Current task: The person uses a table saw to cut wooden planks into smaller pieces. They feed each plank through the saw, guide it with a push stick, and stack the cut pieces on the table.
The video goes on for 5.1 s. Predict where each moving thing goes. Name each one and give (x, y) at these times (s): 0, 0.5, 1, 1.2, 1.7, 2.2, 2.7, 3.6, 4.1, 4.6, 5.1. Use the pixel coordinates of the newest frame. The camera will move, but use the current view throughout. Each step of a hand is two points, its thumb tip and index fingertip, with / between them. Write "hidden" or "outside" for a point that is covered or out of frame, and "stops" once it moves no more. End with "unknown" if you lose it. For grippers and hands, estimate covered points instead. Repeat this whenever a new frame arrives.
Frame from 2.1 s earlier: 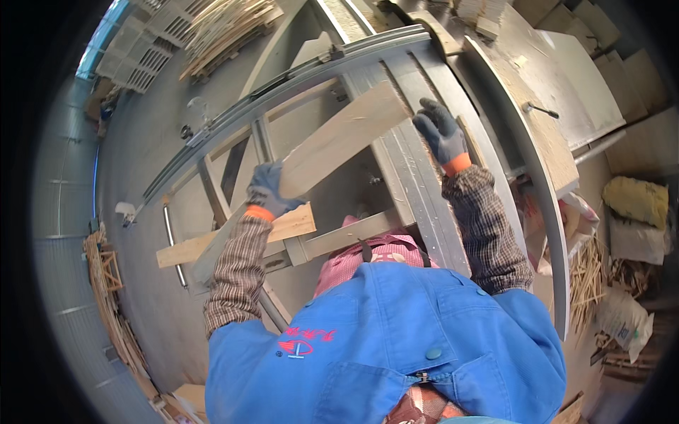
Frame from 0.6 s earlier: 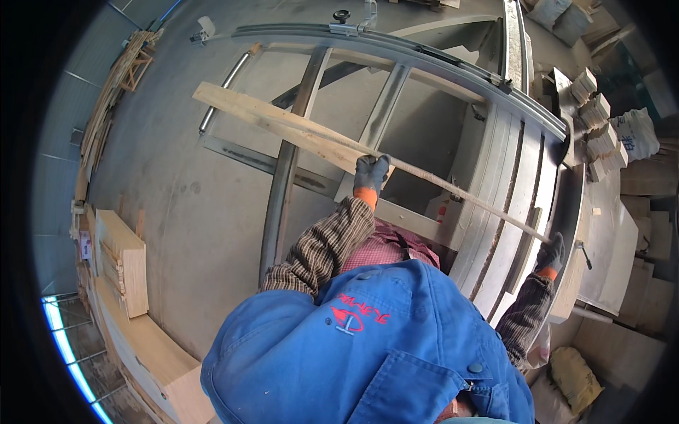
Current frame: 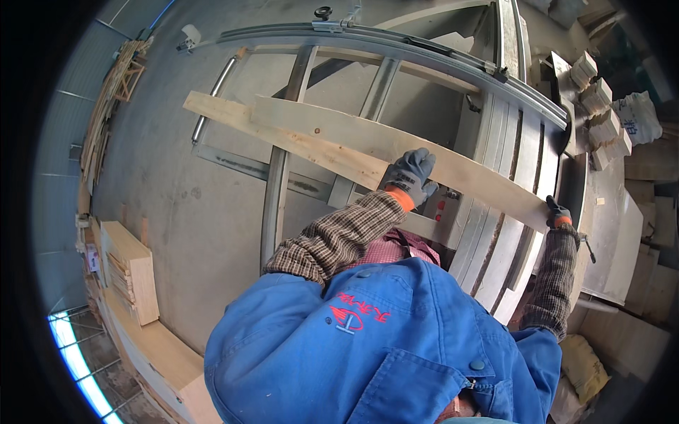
long wooden plank: (408, 155) (407, 164) (437, 167) (441, 170) (447, 167) (465, 144) (480, 132) (489, 132) (497, 117) (503, 108) (500, 107)
thin wooden push stick: (520, 258) (520, 258) (520, 258) (520, 258) (525, 248) (529, 239) (521, 253) (544, 254) (568, 209) (571, 199) (572, 192)
metal sliding saw table with crosscut fence: (504, 196) (504, 196) (504, 196) (504, 196) (504, 196) (504, 196) (504, 196) (504, 196) (504, 196) (525, 193) (523, 193)
left hand: (432, 185)/(431, 155) (432, 202)/(445, 163) (419, 174)/(440, 149) (418, 181)/(441, 149) (413, 187)/(437, 143) (448, 162)/(473, 123) (471, 153)/(493, 123) (504, 161)/(521, 146) (508, 145)/(521, 132) (518, 138)/(528, 122) (517, 138)/(528, 124)
right hand: (546, 196)/(548, 211) (550, 203)/(545, 218) (563, 206)/(547, 216) (556, 210)/(546, 217) (559, 206)/(558, 207) (502, 267)/(519, 265) (492, 286)/(502, 285) (511, 284)/(511, 283) (544, 237)/(549, 233) (548, 225)/(554, 221) (551, 221)/(556, 217)

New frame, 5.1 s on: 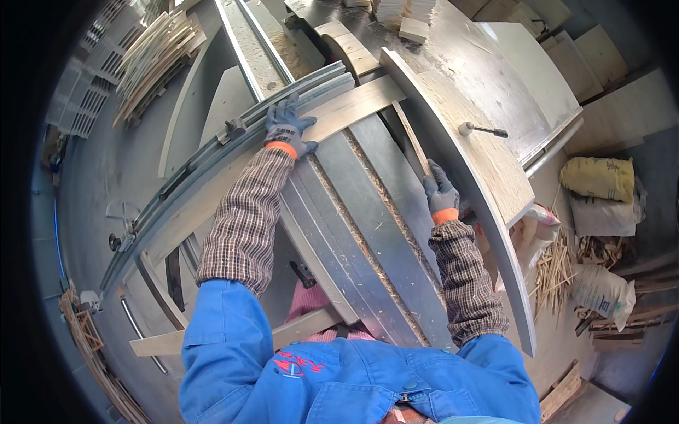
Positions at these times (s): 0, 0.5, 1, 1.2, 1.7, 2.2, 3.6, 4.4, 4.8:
long wooden plank: (269, 146) (266, 153) (258, 153) (257, 154) (251, 165) (266, 156) (263, 157) (259, 158) (256, 163)
thin wooden push stick: (414, 141) (413, 141) (416, 150) (421, 168) (424, 177) (421, 177) (412, 140) (427, 182) (424, 183)
left hand: (314, 149)/(312, 118) (313, 146)/(312, 118) (314, 144)/(311, 117) (315, 145)/(312, 118) (256, 172)/(241, 173) (241, 181)/(246, 187) (301, 153)/(288, 122) (302, 152)/(287, 122) (255, 178)/(240, 181)
right hand: (427, 178)/(431, 163) (426, 176)/(430, 160) (428, 190)/(433, 174) (432, 210)/(437, 193) (435, 221)/(441, 205) (433, 219)/(437, 204) (424, 176)/(429, 161) (434, 225)/(440, 211) (434, 227)/(439, 213)

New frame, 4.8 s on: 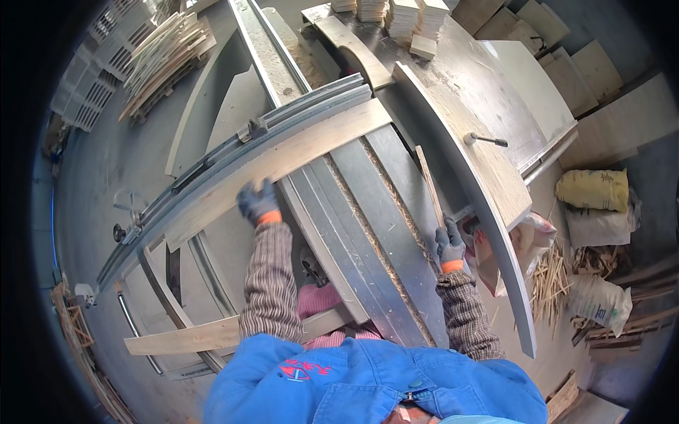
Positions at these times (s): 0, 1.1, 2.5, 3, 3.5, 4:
long wooden plank: (271, 164) (297, 150) (282, 152) (281, 155) (283, 157) (306, 146)
thin wooden push stick: (431, 189) (423, 159) (425, 169) (431, 186) (431, 184) (429, 172)
left hand: (268, 178)/(253, 181) (315, 164)/(301, 129) (318, 156)/(304, 125) (313, 159)/(298, 134) (230, 198)/(238, 204) (281, 174)/(271, 176)
right hand: (439, 231)/(443, 218) (435, 194)/(438, 180) (435, 205)/(439, 190) (439, 226)/(444, 211) (439, 225)/(444, 211) (438, 212)/(442, 199)

